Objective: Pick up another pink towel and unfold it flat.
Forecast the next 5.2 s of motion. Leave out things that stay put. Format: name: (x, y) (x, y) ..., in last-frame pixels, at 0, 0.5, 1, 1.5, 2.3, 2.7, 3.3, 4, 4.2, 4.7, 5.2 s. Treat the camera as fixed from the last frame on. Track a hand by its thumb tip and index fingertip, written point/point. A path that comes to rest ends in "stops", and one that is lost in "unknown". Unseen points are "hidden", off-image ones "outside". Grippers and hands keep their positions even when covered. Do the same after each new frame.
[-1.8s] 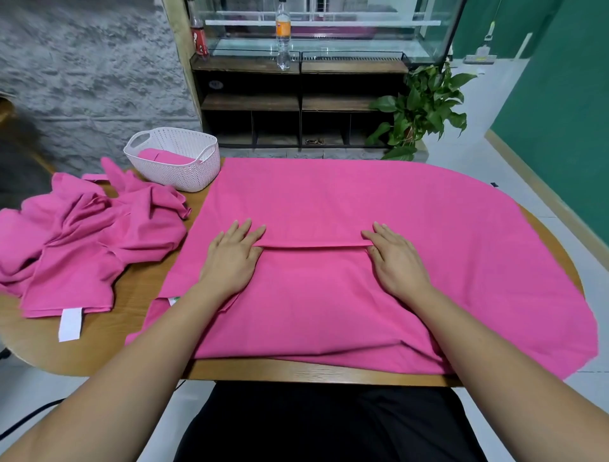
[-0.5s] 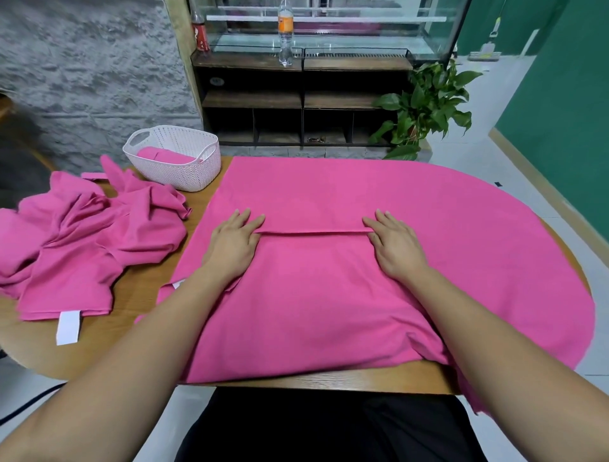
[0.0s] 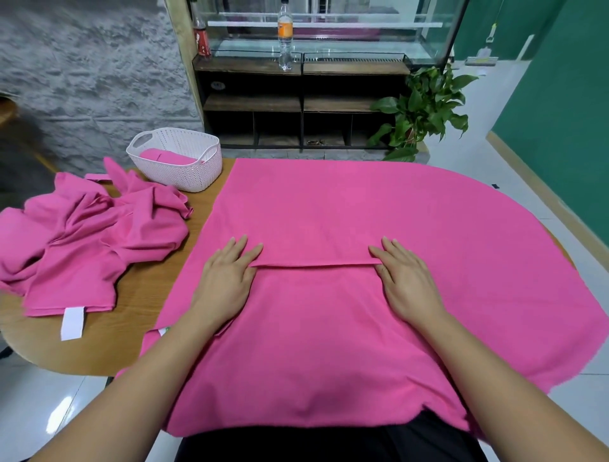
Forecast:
large pink towel: (366, 284) (363, 292) (362, 268) (361, 287) (362, 275) (363, 269) (358, 307) (360, 293) (361, 287) (357, 282) (350, 276)
left hand: (248, 266)/(258, 242) (248, 279)/(258, 250) (248, 237)/(256, 216) (242, 267)/(249, 241) (249, 232)/(254, 212) (252, 233)/(260, 214) (247, 278)/(255, 252) (245, 226)/(246, 228) (237, 214)/(232, 211) (218, 234)/(226, 220) (209, 188)/(216, 185)
right hand: (381, 264)/(374, 247) (392, 274)/(382, 254) (368, 235)/(361, 219) (375, 265)/(367, 248) (380, 227)/(374, 210) (373, 232)/(365, 220) (386, 278)/(377, 258) (384, 218)/(379, 218) (382, 195)/(382, 201) (362, 242)/(361, 242) (386, 170)/(387, 174)

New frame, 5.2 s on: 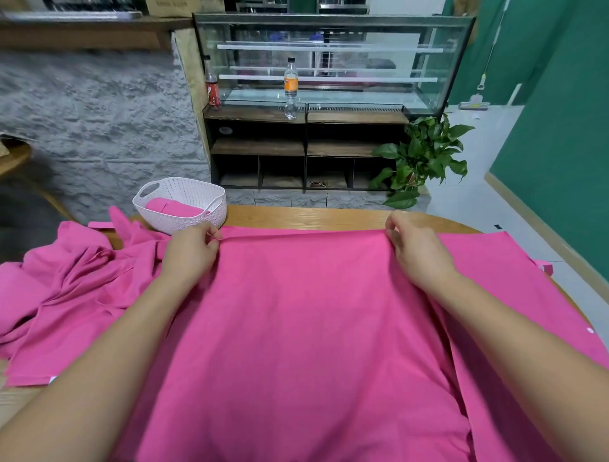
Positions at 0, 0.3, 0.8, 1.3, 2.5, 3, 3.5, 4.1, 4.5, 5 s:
large pink towel: (357, 343) (351, 329) (353, 317) (351, 312) (351, 310) (354, 309) (359, 306) (364, 305) (370, 308) (377, 310)
left hand: (212, 244)/(220, 240) (225, 221)/(221, 219) (232, 233)/(228, 229) (227, 225)/(223, 226) (225, 229)/(219, 233) (234, 229)/(235, 224) (334, 224)/(332, 224) (347, 235)/(346, 233) stops
right hand: (392, 230)/(394, 235) (390, 213)/(389, 214) (378, 238)/(378, 238) (377, 236)/(377, 239) (373, 231)/(373, 233) (375, 234)/(374, 236) (374, 233)/(375, 236) (386, 246)/(388, 238) (437, 277)/(434, 273) (482, 273)/(498, 280)

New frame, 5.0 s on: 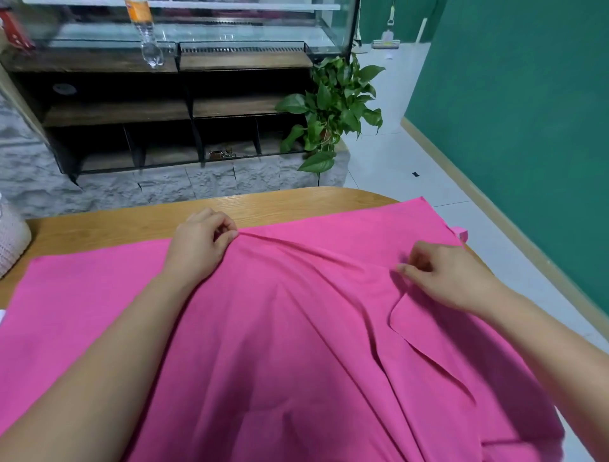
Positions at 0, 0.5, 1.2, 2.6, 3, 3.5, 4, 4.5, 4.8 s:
large pink towel: (281, 338) (290, 339) (311, 326) (318, 301) (306, 296) (305, 296) (293, 307) (270, 333) (266, 330)
left hand: (234, 235)/(232, 234) (314, 246)/(309, 241) (312, 236)/(307, 235) (297, 221)/(293, 222) (289, 215)/(283, 217) (277, 211)/(273, 215) (267, 208)/(265, 206) (165, 272)/(159, 262) (167, 269)/(151, 242)
right hand: (400, 266)/(418, 272) (407, 294)/(412, 276) (448, 240)/(458, 233) (432, 186)/(427, 191) (428, 191)/(423, 197) (422, 181)/(420, 188) (428, 197)/(425, 190) (295, 244)/(299, 235) (288, 241)/(296, 223)

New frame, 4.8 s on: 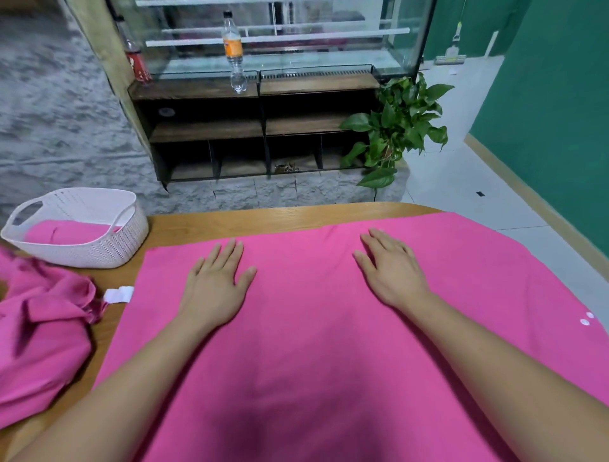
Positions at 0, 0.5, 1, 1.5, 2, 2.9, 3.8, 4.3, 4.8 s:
large pink towel: (333, 333) (327, 313) (321, 305) (325, 305) (321, 307) (282, 311) (290, 305) (288, 320) (296, 319)
left hand: (252, 267)/(238, 242) (250, 231)/(239, 210) (249, 212)/(240, 198) (241, 239)/(232, 222) (218, 307)/(212, 279) (61, 361)/(65, 341) (91, 356)/(87, 371) (32, 431)/(42, 438) outside/(62, 430)
right hand: (359, 252)/(365, 235) (346, 226)/(357, 211) (338, 208)/(349, 197) (332, 226)/(338, 213) (301, 292)/(310, 266) (167, 351)/(178, 357) (185, 305)/(188, 301) (200, 309)/(199, 298) (198, 320)/(200, 301)

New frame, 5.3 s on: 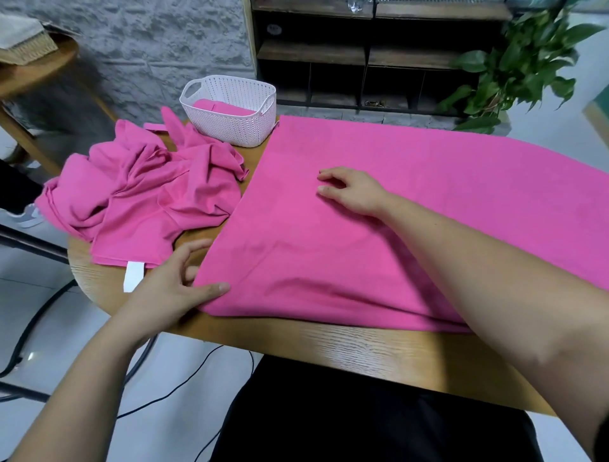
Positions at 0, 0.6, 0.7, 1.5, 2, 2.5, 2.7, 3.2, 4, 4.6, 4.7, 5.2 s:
large pink towel: (404, 224) (424, 225) (425, 229) (437, 234) (443, 241) (437, 244) (438, 244) (434, 245) (414, 239) stops
left hand: (233, 291)/(219, 245) (336, 329)/(334, 299) (355, 332)/(354, 306) (368, 339)/(364, 336) (357, 348)/(350, 329) (301, 335)/(301, 335) (295, 344)/(295, 332) (268, 306)/(262, 292) (222, 315)/(212, 269) (208, 302)/(197, 273) (215, 303)/(203, 276) (200, 286)/(199, 262)
right hand: (320, 193)/(320, 182) (377, 266)/(383, 257) (397, 295)/(406, 282) (425, 290)/(427, 287) (414, 340)/(422, 343) (377, 364)/(382, 341) (347, 343)/(350, 336) (321, 350)/(327, 329) (268, 259)/(262, 246) (266, 265)/(262, 247) stops

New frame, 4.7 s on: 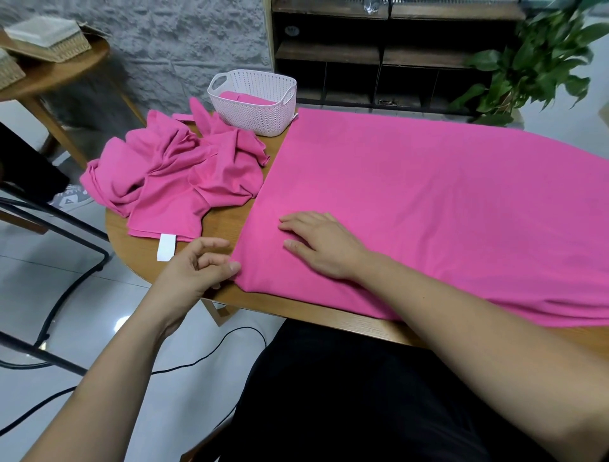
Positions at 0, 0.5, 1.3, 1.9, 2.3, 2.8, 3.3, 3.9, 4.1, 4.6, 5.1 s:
large pink towel: (428, 214) (429, 214) (456, 220) (435, 217) (455, 211) (482, 214) (497, 208) (499, 212) (502, 219) (497, 219) (492, 220)
left hand: (243, 267)/(230, 246) (228, 254)/(229, 232) (319, 241)/(317, 222) (506, 248)/(516, 237) outside outside outside outside outside outside outside
right hand: (287, 240)/(283, 225) (287, 241)/(283, 226) (367, 248)/(361, 237) outside outside outside outside outside outside outside outside

